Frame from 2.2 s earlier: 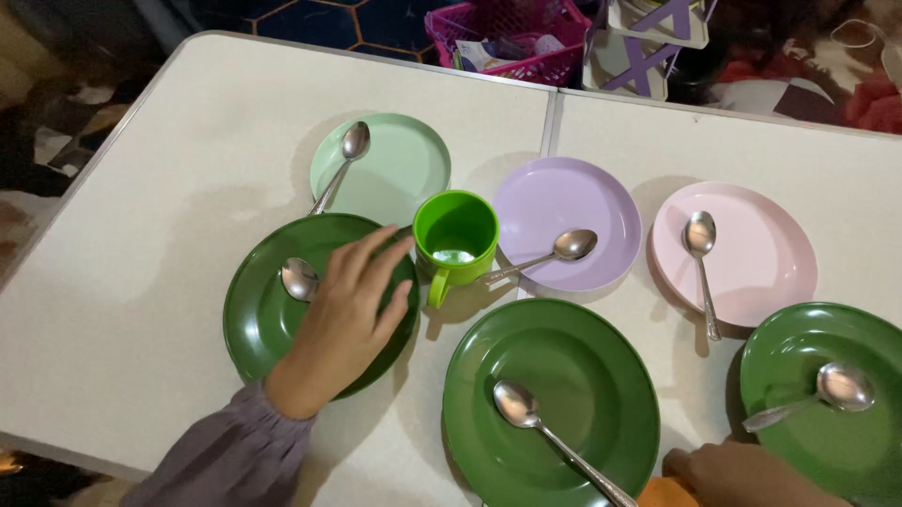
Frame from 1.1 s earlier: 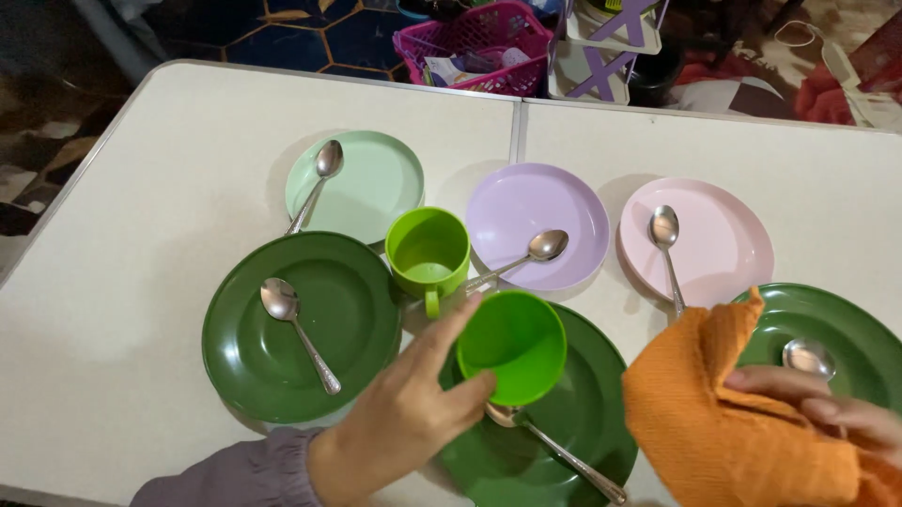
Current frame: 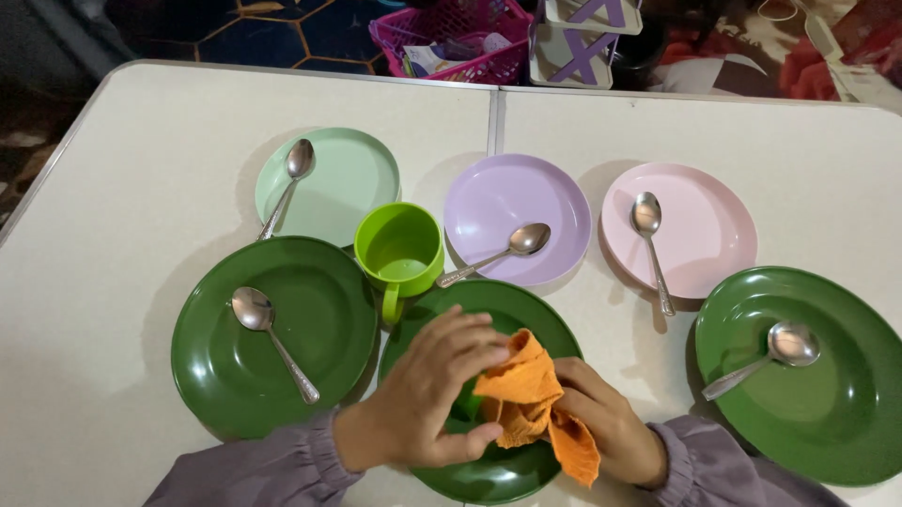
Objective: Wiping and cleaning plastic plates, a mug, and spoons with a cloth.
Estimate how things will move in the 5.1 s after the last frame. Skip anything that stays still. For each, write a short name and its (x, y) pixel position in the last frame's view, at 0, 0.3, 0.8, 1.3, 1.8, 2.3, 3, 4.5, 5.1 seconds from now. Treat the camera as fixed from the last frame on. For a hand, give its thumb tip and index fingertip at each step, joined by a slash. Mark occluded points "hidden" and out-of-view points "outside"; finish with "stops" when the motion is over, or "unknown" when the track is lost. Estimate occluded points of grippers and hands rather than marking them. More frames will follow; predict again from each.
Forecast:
bright green plastic cup: (472, 390) (485, 363) (524, 384) (510, 377) (517, 370) (539, 370) (524, 380) (530, 360) (528, 349)
orange cloth: (534, 399) (551, 372) (597, 361) (575, 365) (583, 362) (594, 351) (583, 380) (603, 377) (592, 387)
left hand: (497, 431)/(505, 356) (465, 422)/(494, 340) (507, 430)/(509, 339) (492, 357)/(500, 340) (495, 344)/(496, 341) (520, 412)/(525, 356) (503, 366)/(511, 332) (513, 394)/(506, 327) (516, 387)/(502, 316)
right hand: (541, 419)/(535, 402) (556, 399)/(557, 383) (570, 432)/(542, 408) (526, 404)/(509, 388) (521, 404)/(500, 390) (546, 379)/(540, 380) (548, 411)/(534, 410) (592, 331)/(542, 352) (584, 396)/(542, 334)

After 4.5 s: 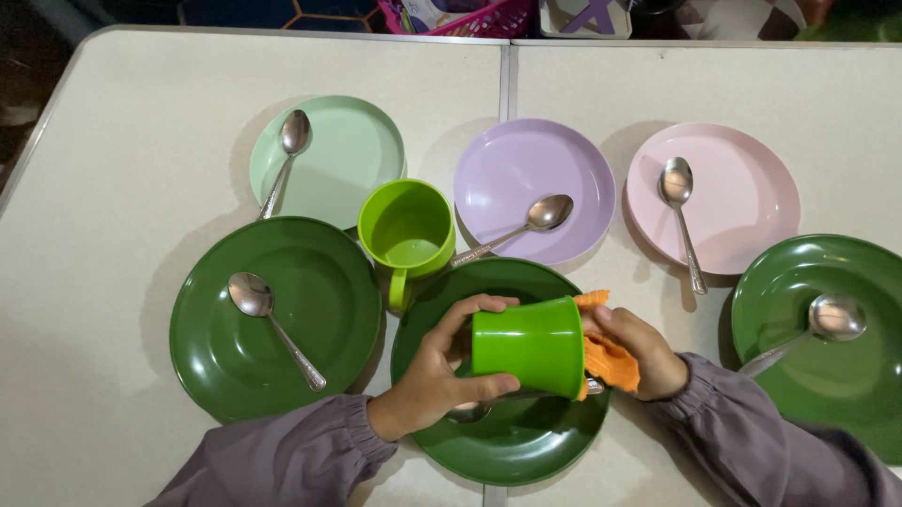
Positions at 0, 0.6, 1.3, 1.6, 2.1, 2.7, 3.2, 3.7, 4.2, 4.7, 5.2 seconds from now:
bright green plastic cup: (530, 346) (527, 333) (513, 359) (529, 391) (535, 357) (527, 362) (533, 351) (530, 345) stops
orange cloth: (606, 356) (596, 371) (582, 328) (608, 393) (576, 388) (600, 344) (579, 382) (558, 401) (598, 324) (610, 324) (561, 415)
left hand: (513, 385)/(504, 313) (515, 375)/(498, 298) (492, 342)/(496, 320) (504, 423)/(515, 347) (520, 420)/(522, 339) (494, 357)/(506, 307) (514, 407)/(526, 349) (508, 371)/(506, 298) (520, 396)/(529, 368) (510, 377)/(495, 286) (510, 377)/(498, 285)
right hand: (595, 309)/(542, 332) (587, 382)/(542, 315) (535, 425)/(511, 364) (531, 440)/(516, 423) (570, 383)/(573, 389) (536, 413)/(523, 399) (569, 370)/(581, 400) (534, 402)/(535, 382) (546, 395)/(551, 396) (533, 387)/(536, 379) (557, 441)/(536, 377)

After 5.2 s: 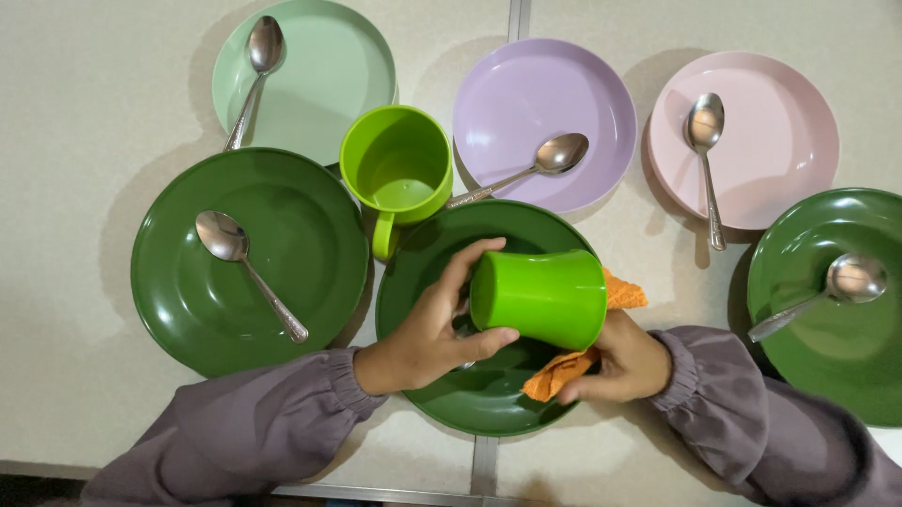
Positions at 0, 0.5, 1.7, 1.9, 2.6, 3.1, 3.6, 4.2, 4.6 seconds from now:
orange cloth: (561, 372) (619, 284) (620, 275) (605, 280) (610, 267) (617, 269) (604, 275) (575, 324) (581, 325)
left hand: (510, 333)/(500, 234) (510, 333)/(498, 234) (506, 335)/(513, 253) (505, 325)/(496, 238) (508, 316)/(500, 232) (519, 334)/(500, 219) (516, 347)/(524, 264) (527, 359)/(511, 255) (521, 343)/(522, 278)
right hand: (555, 398)/(536, 333) (542, 350)/(531, 329) (546, 342)/(542, 321) (543, 349)/(537, 334) (546, 338)/(542, 319) (562, 341)/(554, 324) (551, 350)/(551, 353) (556, 324)/(570, 347) (559, 323)/(579, 340)

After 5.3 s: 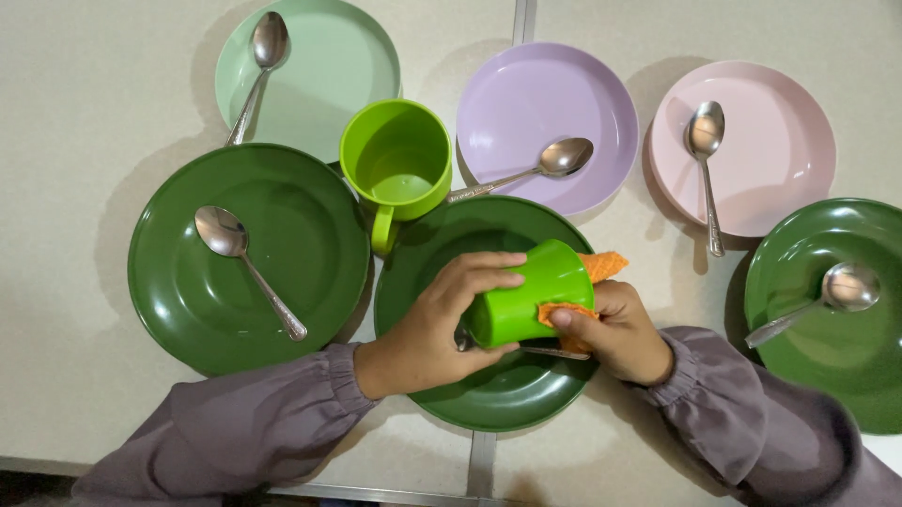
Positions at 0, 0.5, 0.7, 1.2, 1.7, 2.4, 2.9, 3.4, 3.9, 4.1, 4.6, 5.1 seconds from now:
bright green plastic cup: (530, 294) (528, 303) (527, 304) (539, 290) (536, 293) (531, 288) (528, 291) (476, 292) (487, 283) (496, 298) (502, 307) (514, 306)
orange cloth: (571, 321) (599, 281) (597, 285) (618, 271) (578, 330) (603, 253) (585, 321) (573, 264) (562, 304) (562, 318) (575, 307) (584, 305)
left hand: (521, 345)/(525, 276) (520, 360)/(518, 262) (519, 354)/(524, 281) (528, 372)/(503, 248) (526, 356)/(513, 262) (516, 351)/(480, 219) (520, 357)/(503, 250) (490, 354)/(449, 233) (482, 312)/(454, 228) (488, 315)/(474, 237) (510, 348)/(497, 251) (530, 358)/(518, 273)
right hand: (553, 314)/(582, 344) (535, 352)/(544, 342) (544, 342)/(558, 353) (551, 341)/(554, 320) (553, 334)/(559, 306) (542, 352)/(551, 300) (564, 317)/(562, 282) (623, 278)/(606, 213) (579, 357)/(546, 281) (550, 378)/(551, 272) (544, 335)/(550, 256) (542, 358)/(582, 239)

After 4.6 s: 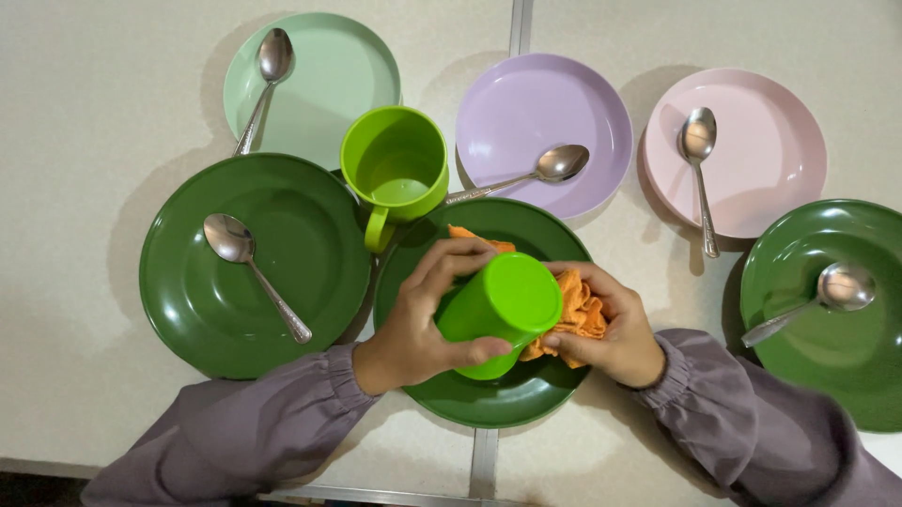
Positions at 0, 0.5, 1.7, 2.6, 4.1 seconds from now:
bright green plastic cup: (500, 313) (512, 311) (535, 317) (538, 314) (506, 291)
orange cloth: (574, 313) (581, 311) (568, 364) (556, 373) (582, 271)
left hand: (509, 353)/(494, 258) (528, 363)/(515, 279) (516, 397)/(502, 282) (504, 387)/(493, 275) (461, 329)/(458, 224)
right hand: (544, 341)/(548, 262) (542, 364)/(578, 245) (567, 361)/(571, 241) (566, 349)/(571, 253) (646, 238)/(595, 228)

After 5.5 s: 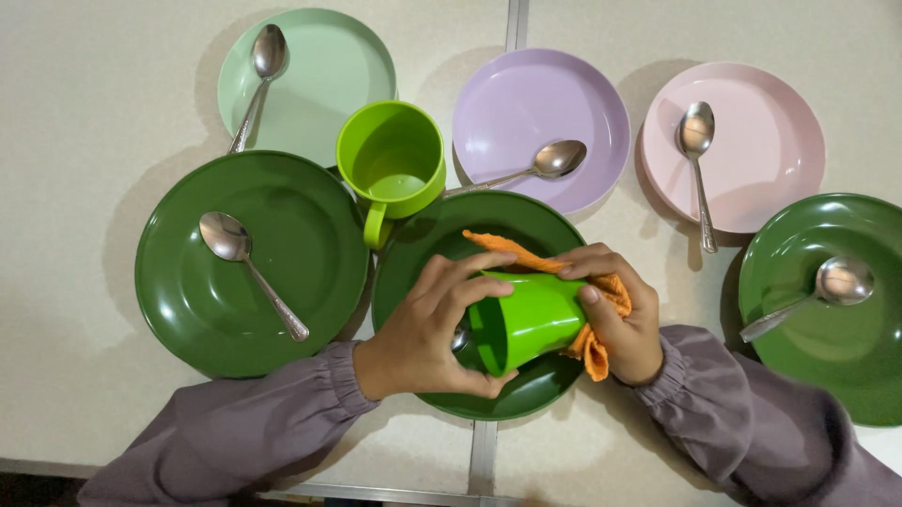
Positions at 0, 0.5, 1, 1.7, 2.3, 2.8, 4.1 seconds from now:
bright green plastic cup: (527, 320) (523, 317) (502, 332) (538, 313) (533, 305) (520, 319) (506, 311)
orange cloth: (596, 303) (566, 301) (525, 310) (597, 344) (582, 347) (589, 307) (523, 326)
left hand: (514, 372)/(519, 282) (508, 371)/(486, 248) (482, 358)/(482, 254) (513, 363)/(499, 332) (512, 347)/(510, 333) (505, 387)/(484, 278) (491, 370)/(488, 272)
right hand: (586, 284)/(565, 273) (536, 376)/(555, 311) (521, 370)/(515, 368) (601, 347)/(553, 250) (601, 327)/(539, 240) (558, 363)/(579, 246) (532, 409)/(518, 410)

